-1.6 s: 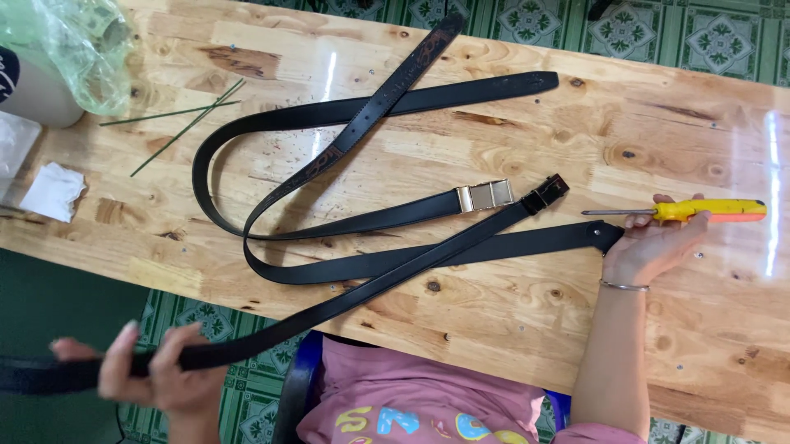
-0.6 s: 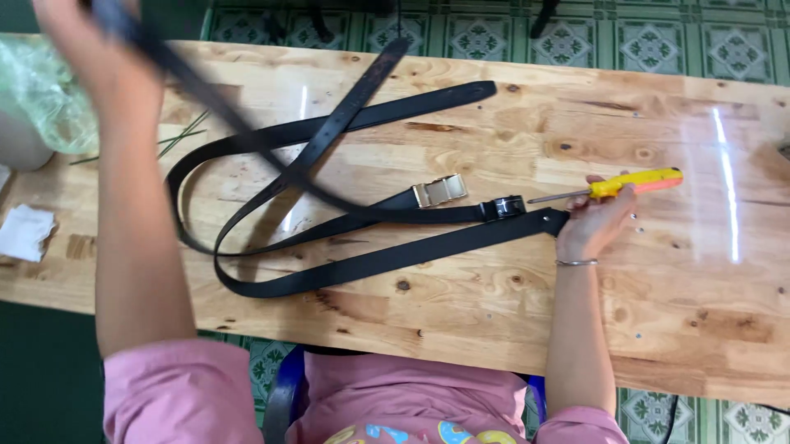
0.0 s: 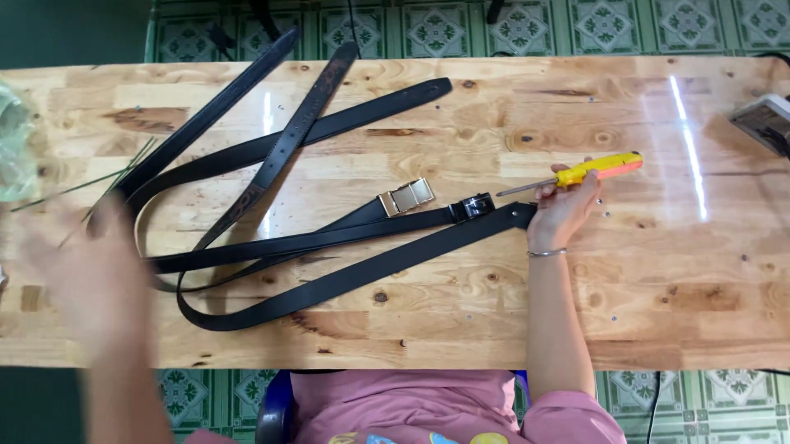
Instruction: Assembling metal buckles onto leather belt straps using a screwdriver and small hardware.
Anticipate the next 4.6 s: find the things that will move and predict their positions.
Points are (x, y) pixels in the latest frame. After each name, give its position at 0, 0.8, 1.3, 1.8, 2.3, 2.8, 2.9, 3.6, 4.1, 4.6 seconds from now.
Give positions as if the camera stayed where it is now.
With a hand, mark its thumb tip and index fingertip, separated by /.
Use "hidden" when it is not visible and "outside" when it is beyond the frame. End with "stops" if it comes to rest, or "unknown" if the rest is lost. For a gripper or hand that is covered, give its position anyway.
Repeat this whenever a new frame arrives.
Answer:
yellow and red screwdriver: (583, 173) (510, 175) (531, 169) (519, 150) (520, 162) (511, 159) (516, 153) (474, 187) (475, 183) (444, 155)
black belt with black buckle: (167, 264) (206, 226) stops
black belt with silver pin buckle: (302, 296) (296, 308) (274, 317) (268, 310) (270, 303) stops
left hand: (125, 266)/(132, 228) (339, 171)/(331, 133) (457, 253)/(449, 209) (435, 206)/(416, 173) (424, 199)/(406, 173) (425, 201)/(407, 182) stops
right hand: (592, 175)/(587, 161) (521, 173)/(509, 170) (542, 162)/(523, 156) (520, 146)/(520, 142) (515, 162)/(530, 140) (490, 157)/(521, 138) (504, 153)/(532, 134) (450, 189)/(474, 160) (456, 186)/(475, 159) (420, 170)/(445, 139)

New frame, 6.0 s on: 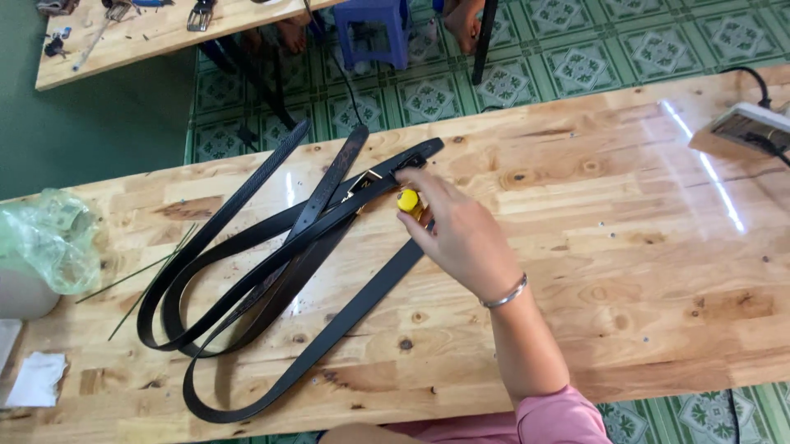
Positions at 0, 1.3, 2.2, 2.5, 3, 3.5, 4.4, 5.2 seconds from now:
yellow and red screwdriver: (412, 206) (420, 208) (415, 196) (415, 206) (422, 205) (417, 205) (423, 202) (429, 200)
left hand: (437, 288)/(438, 278) (388, 241)/(386, 229) (381, 229)/(388, 227) stops
right hand: (402, 215)/(394, 175) (412, 203)/(408, 183) (400, 192)/(404, 170) (400, 205)/(396, 184) (401, 201)/(404, 177) (414, 211)/(401, 179) (411, 213)/(413, 187) (418, 215)/(415, 185)

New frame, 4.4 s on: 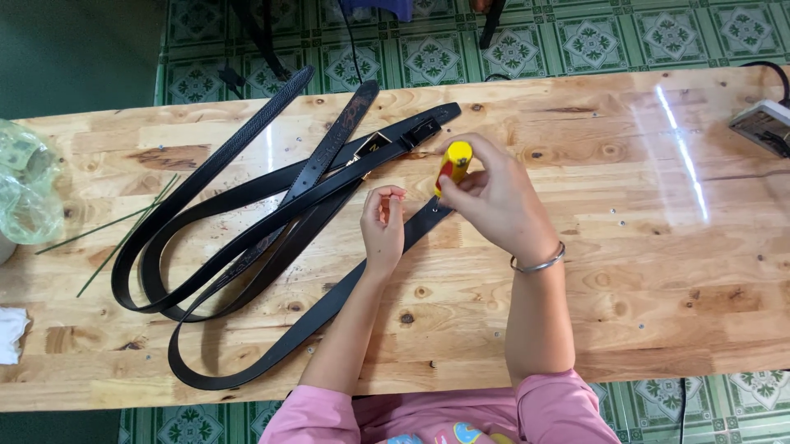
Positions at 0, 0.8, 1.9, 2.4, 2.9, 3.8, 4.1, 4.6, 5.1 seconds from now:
left hand: (394, 195)/(403, 194) (395, 196)/(404, 195) (395, 196)/(403, 195) (395, 195)/(403, 195) (396, 198)/(404, 196) (438, 213)/(430, 210) stops
right hand: (439, 178)/(442, 149) (447, 180)/(446, 146) (420, 181)/(433, 163) (453, 184)/(453, 147) (439, 192)/(438, 157) (444, 175)/(452, 133) (449, 173)/(451, 148) (443, 177)/(448, 142) (445, 179)/(439, 144)

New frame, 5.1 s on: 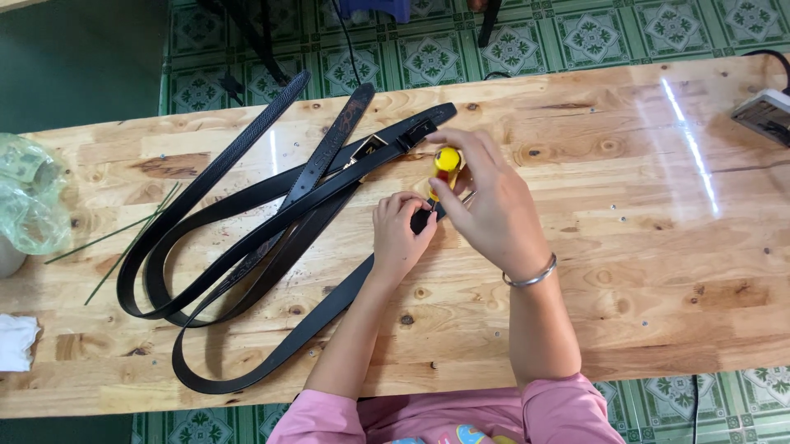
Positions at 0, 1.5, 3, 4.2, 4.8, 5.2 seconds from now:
right hand: (435, 180)/(426, 146) (435, 170)/(431, 145) (420, 185)/(424, 152) (434, 165)/(446, 128) (442, 171)/(433, 136) (445, 170)/(436, 141)

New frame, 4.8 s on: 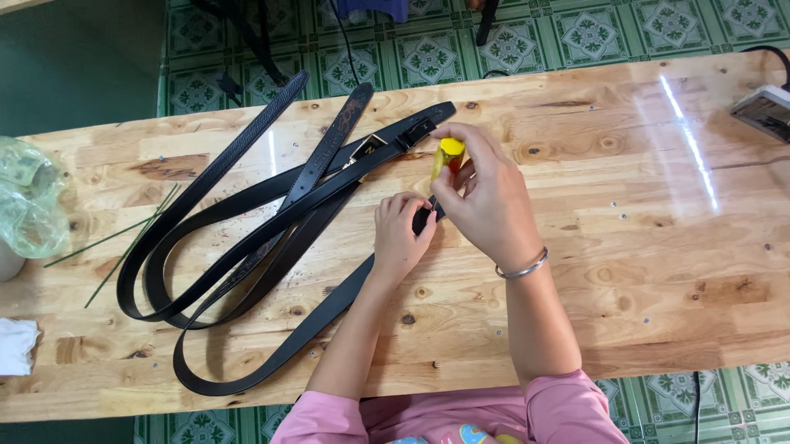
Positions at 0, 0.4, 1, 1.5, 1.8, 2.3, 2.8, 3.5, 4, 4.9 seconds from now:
yellow and red screwdriver: (448, 159) (453, 160) (447, 169) (445, 175) (452, 167) (450, 160) (450, 162) (455, 170) (451, 174) (451, 165)
right hand: (442, 170)/(433, 135) (445, 170)/(436, 140) (429, 172)/(435, 138) (424, 175)/(433, 157) (437, 181)/(431, 154) (440, 169)/(452, 136) (448, 174)/(437, 138) (435, 171)/(445, 147) (454, 182)/(436, 153) (436, 176)/(439, 145)

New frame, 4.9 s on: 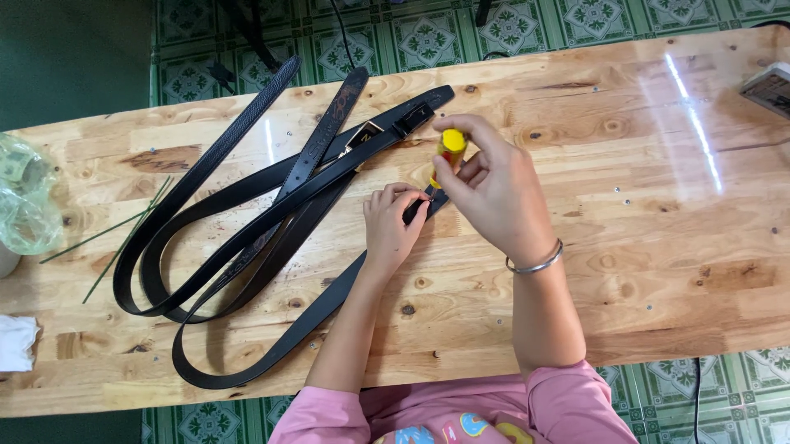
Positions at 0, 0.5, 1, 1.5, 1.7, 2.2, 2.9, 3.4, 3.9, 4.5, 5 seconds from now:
right hand: (434, 164)/(437, 131) (432, 163)/(428, 133) (427, 158)/(434, 130) (426, 163)/(429, 134) (442, 164)/(430, 142) (434, 163)/(431, 138) (437, 169)/(429, 136) (439, 166)/(430, 137) (435, 181)/(428, 149) (428, 163)/(425, 130) (432, 167)/(435, 129)

